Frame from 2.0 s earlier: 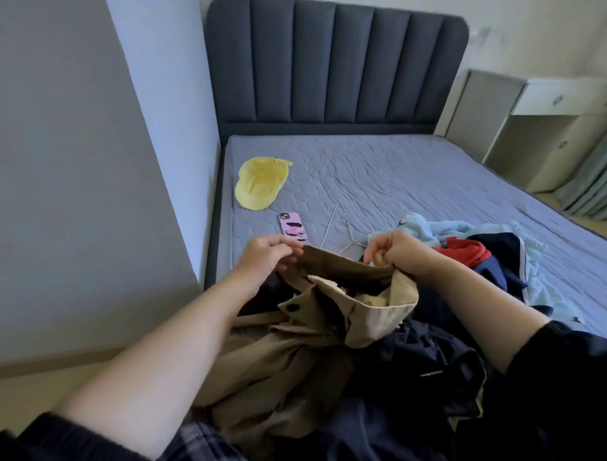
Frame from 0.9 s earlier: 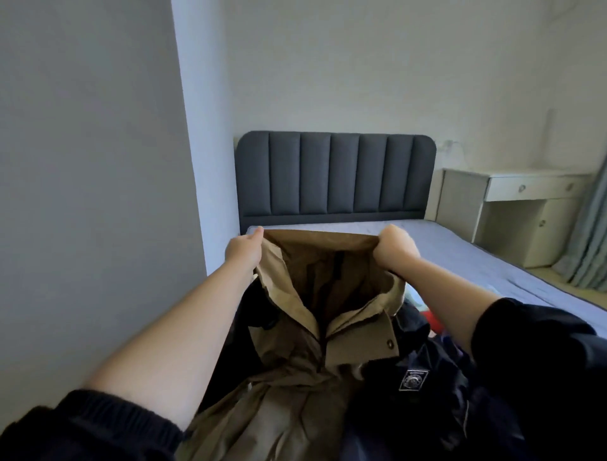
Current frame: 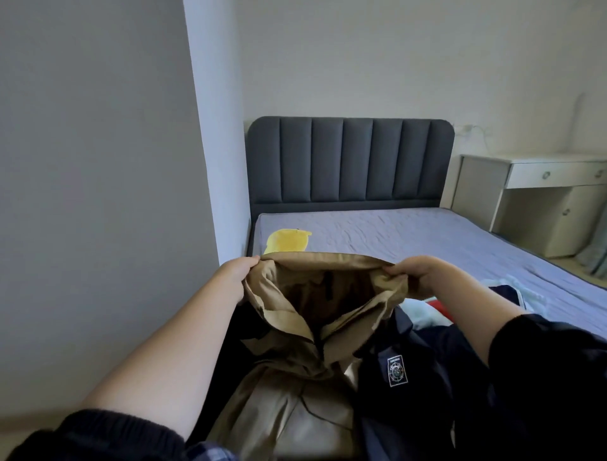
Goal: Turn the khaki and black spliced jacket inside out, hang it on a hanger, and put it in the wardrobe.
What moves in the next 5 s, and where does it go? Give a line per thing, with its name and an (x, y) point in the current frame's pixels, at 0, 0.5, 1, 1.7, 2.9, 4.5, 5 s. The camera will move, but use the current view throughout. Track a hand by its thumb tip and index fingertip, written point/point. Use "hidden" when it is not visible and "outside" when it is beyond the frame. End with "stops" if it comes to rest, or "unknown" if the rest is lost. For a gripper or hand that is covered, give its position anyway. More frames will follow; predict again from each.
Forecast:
khaki and black jacket: (318, 371) (319, 384) (322, 384) (327, 380) (320, 403) (313, 414) (311, 430)
left hand: (262, 260)/(265, 268) (241, 264)/(258, 279) (249, 279)/(251, 270) (237, 291)/(243, 283) (262, 316)/(275, 306) (315, 367)/(317, 350) (315, 368)/(316, 349)
right hand: (383, 276)/(384, 281) (371, 280)/(373, 295) (390, 322)/(385, 326) (404, 283)/(402, 288) (347, 311)/(348, 311) (330, 344)/(331, 329) (337, 327)/(342, 335)

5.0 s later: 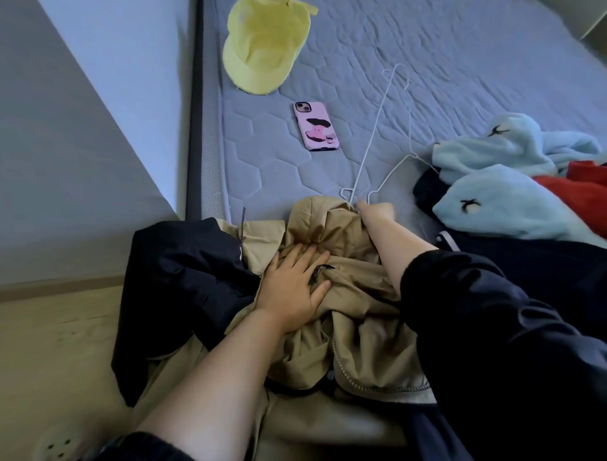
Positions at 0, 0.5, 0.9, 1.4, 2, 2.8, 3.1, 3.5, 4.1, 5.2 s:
khaki and black jacket: (313, 342) (319, 341) (318, 338) (318, 338) (318, 338) (320, 344) (319, 345) (329, 350) (339, 361) (320, 316)
white wire hanger: (391, 152) (386, 165) (327, 108) (306, 188) (372, 259) (444, 232) (473, 224) (509, 259) (497, 235) hidden
left hand: (327, 277)/(327, 245) (326, 281)/(327, 251) (301, 210)/(292, 195) (251, 223)/(269, 227) (294, 270)/(314, 280) (309, 293)/(268, 287) (307, 307)/(262, 291) (270, 277)/(267, 290) (437, 275)/(401, 304) unknown
right hand: (358, 201)/(361, 211) (385, 212)/(380, 207) (401, 206)/(393, 218) (438, 252)/(437, 277) (395, 213)/(388, 246) (420, 176)/(449, 231) (490, 162)/(472, 197) (518, 191)/(514, 232) (477, 127)/(541, 214) unknown

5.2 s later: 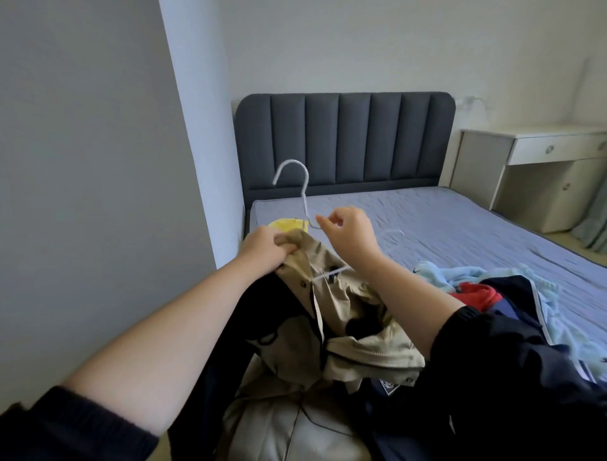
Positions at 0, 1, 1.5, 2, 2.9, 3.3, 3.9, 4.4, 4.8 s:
khaki and black jacket: (308, 356) (313, 366) (311, 361) (316, 370) (275, 327) (78, 274) hidden hidden hidden
white wire hanger: (308, 242) (271, 270) (276, 269) (307, 287) (232, 205) outside hidden hidden hidden
left hand: (293, 246)/(287, 255) (255, 272)/(253, 278) (240, 276)/(246, 277) (269, 299)/(271, 294) (205, 212)/(205, 223) outside unknown
right hand: (320, 217)/(332, 235) (395, 272)/(390, 273) (375, 263)/(377, 262) (399, 267)/(392, 268) (276, 197)/(293, 205) (105, 103)/(127, 116) outside outside outside

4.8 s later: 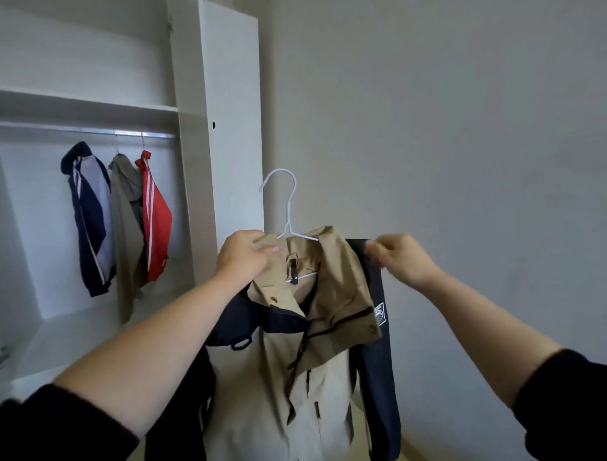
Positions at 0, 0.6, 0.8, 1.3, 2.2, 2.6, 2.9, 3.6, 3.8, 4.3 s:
khaki and black jacket: (285, 361) (331, 380) (347, 379) (428, 372) outside outside outside outside outside outside
white wire hanger: (289, 247) (341, 248) (348, 244) (452, 227) outside outside outside outside outside outside
left hand: (276, 247)/(254, 255) (298, 279)/(283, 277) (306, 285)/(311, 269) (392, 256)/(386, 211) outside outside outside outside outside outside
right hand: (362, 245)/(365, 259) (384, 259)/(387, 262) (395, 257)/(399, 259) (514, 247)/(517, 247) outside outside outside outside outside outside

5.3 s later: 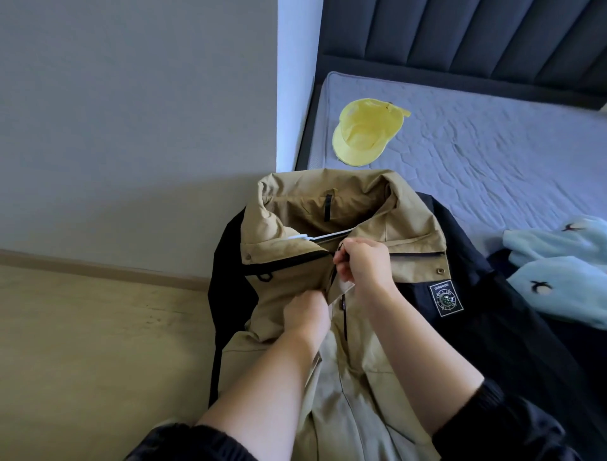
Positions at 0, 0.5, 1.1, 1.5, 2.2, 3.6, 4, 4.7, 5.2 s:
khaki and black jacket: (341, 337) (341, 332) (345, 337) (338, 336) (334, 333) (321, 303) (217, 214) hidden hidden
white wire hanger: (318, 237) (320, 233) (320, 232) (311, 203) hidden (341, 73) hidden hidden hidden
left hand: (315, 305)/(318, 303) (309, 313)/(313, 314) (324, 286)/(326, 276) (314, 296)/(318, 280) (315, 306)/(315, 282) (248, 141)/(255, 138) unknown
right hand: (347, 245)/(341, 252) (351, 236)/(341, 250) (353, 237)/(346, 246) (359, 211)/(348, 223) (361, 160)/(349, 164) outside unknown

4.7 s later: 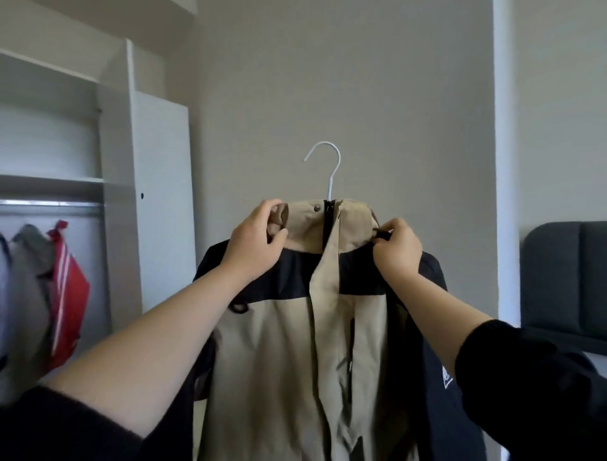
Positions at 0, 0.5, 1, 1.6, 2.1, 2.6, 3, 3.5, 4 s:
khaki and black jacket: (322, 342) (282, 373) (272, 398) (252, 424) (255, 429) (268, 432) (290, 439) (285, 443) (251, 394)
white wire hanger: (329, 204) (281, 262) (281, 294) (262, 303) (271, 311) (271, 318) (278, 329) (277, 327) (253, 314)
left hand: (282, 229)/(281, 209) (248, 291)/(240, 304) (243, 315)/(227, 304) (241, 315)/(223, 314) (240, 327)/(214, 321) (237, 319)/(219, 331) (244, 332)/(247, 330) (248, 344)/(243, 324) (223, 328)/(220, 330)
right hand: (382, 241)/(378, 234) (338, 278)/(335, 273) (312, 302)/(304, 278) (300, 361)/(296, 359) (303, 328)/(313, 329) (314, 328)/(326, 336) (324, 336)/(334, 344) (318, 333)/(331, 342) (284, 320)/(290, 324)

